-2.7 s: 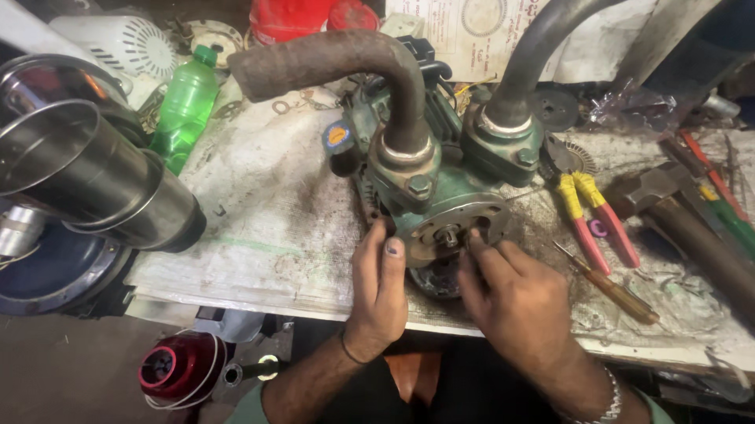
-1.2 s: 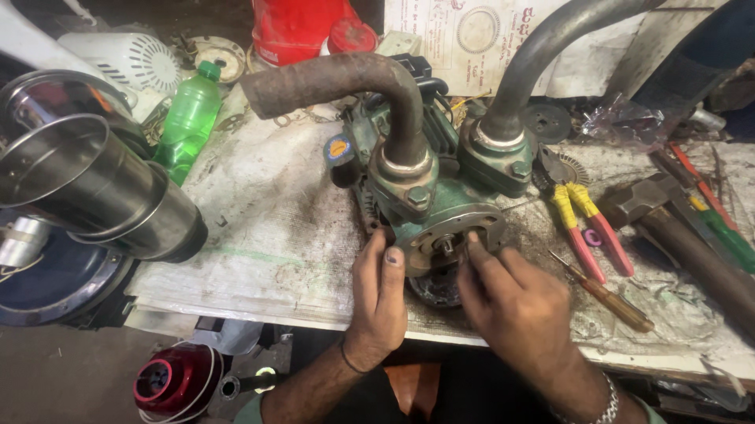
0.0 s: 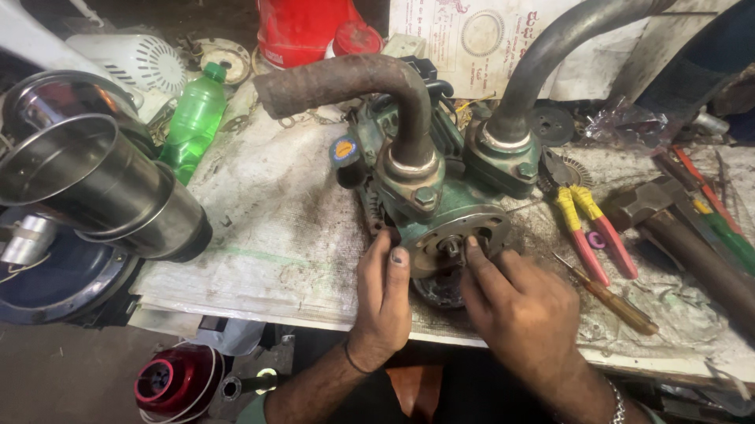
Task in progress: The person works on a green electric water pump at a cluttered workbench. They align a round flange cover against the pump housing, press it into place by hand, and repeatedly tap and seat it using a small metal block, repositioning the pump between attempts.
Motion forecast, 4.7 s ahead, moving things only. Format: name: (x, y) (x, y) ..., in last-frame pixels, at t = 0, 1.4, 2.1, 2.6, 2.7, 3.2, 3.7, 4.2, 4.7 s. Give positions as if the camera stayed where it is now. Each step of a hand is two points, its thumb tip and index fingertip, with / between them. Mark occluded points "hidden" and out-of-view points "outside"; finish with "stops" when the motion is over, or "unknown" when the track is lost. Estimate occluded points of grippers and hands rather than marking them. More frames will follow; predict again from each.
left hand: (401, 253)/(402, 231) (401, 251)/(402, 229) (403, 250)/(413, 239) (400, 254)/(404, 234) (401, 255)/(402, 233) (400, 257)/(390, 230) (400, 257)/(393, 231) (397, 258)/(388, 232) (398, 258)/(384, 232)

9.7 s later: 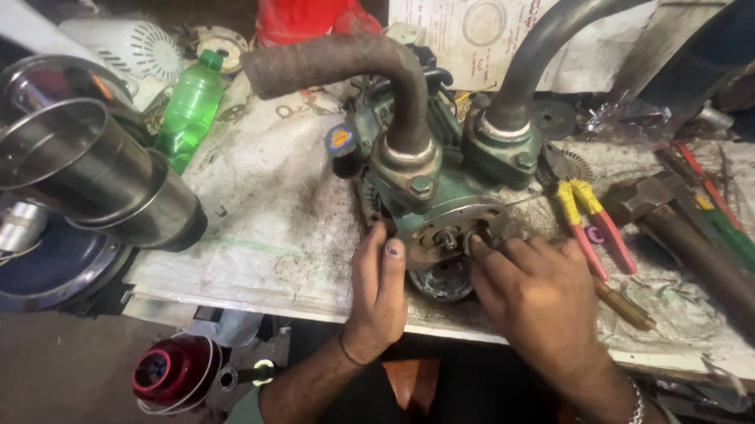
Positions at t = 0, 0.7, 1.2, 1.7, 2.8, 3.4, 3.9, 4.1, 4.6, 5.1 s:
small gray folded abrasive piece: (468, 244) (466, 248) (463, 250) (469, 243) (453, 241) (454, 242) (485, 259) (464, 250) (445, 247) (453, 250)
left hand: (395, 249)/(392, 223) (399, 242)/(401, 220) (402, 244)/(408, 225) (436, 244)/(419, 227) stops
right hand: (473, 266)/(473, 239) (467, 269)/(471, 244) (468, 269)/(472, 247) (477, 268)/(479, 241) (451, 255)/(471, 246) (445, 254)/(470, 256) (494, 275)/(504, 252) (483, 263)/(470, 239) (476, 271)/(451, 241) (473, 273)/(461, 247)

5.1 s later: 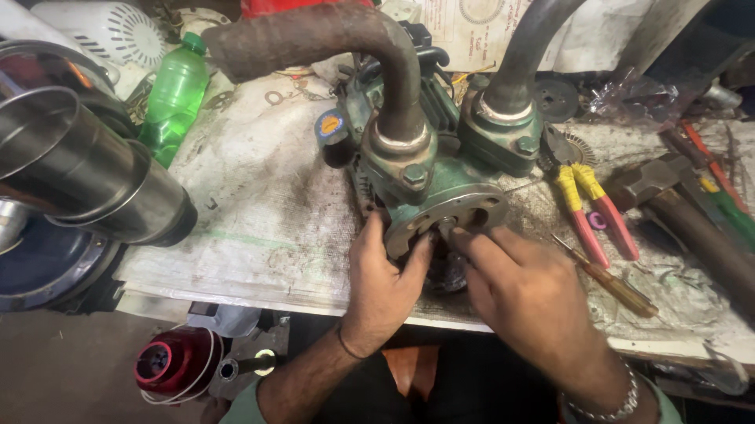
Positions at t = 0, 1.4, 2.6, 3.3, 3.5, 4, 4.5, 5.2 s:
small gray folded abrasive piece: (451, 239) (442, 230) (440, 246) (441, 258) (440, 244) (448, 232) (441, 255) (556, 206)
left hand: (430, 237)/(412, 217) (430, 236)/(409, 214) (411, 256)/(393, 202) (408, 255)/(401, 198) (408, 254)/(399, 199) (407, 253)/(397, 199) (403, 251)/(394, 200) (408, 248)/(401, 198)
right hand: (472, 262)/(459, 236) (473, 278)/(450, 229) (462, 293)/(435, 243) (474, 288)/(438, 240) (471, 276)/(442, 232) (473, 279)/(460, 231) (468, 287)/(441, 238) (562, 225)/(562, 195)

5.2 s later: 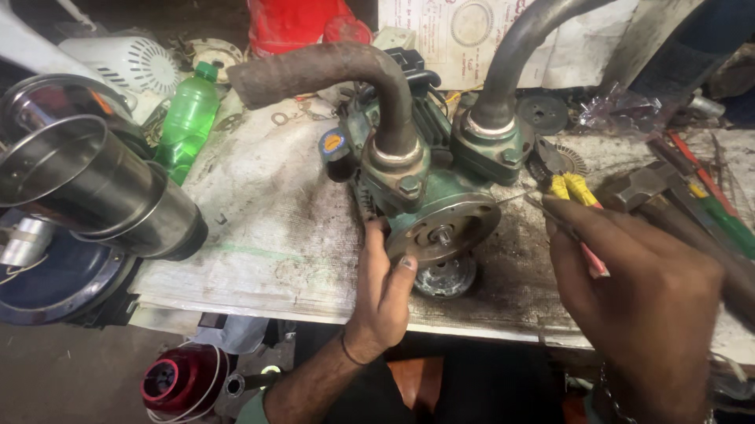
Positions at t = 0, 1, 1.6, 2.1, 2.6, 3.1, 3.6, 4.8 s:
green electric water pump with bent pipes: (418, 183) (416, 183) (416, 184) (422, 182) (422, 183) (427, 179) (435, 177) (426, 178)
small gray folded abrasive piece: (549, 213) (470, 220) (454, 228) (470, 223) (486, 220) (473, 233) (465, 218) (408, 237)
left hand: (409, 257)/(401, 210) (408, 258)/(394, 209) (409, 259)/(397, 211) (411, 260)/(400, 210) (412, 260)/(402, 210) (415, 260)/(406, 215) (419, 258)/(409, 217) (374, 280)/(408, 212)
right hand: (555, 231)/(554, 202) (478, 243)/(476, 204) (452, 251)/(454, 218) (467, 235)/(469, 207) (484, 238)/(484, 209) (479, 241)/(482, 219) (468, 229)/(463, 214) (433, 267)/(419, 240)

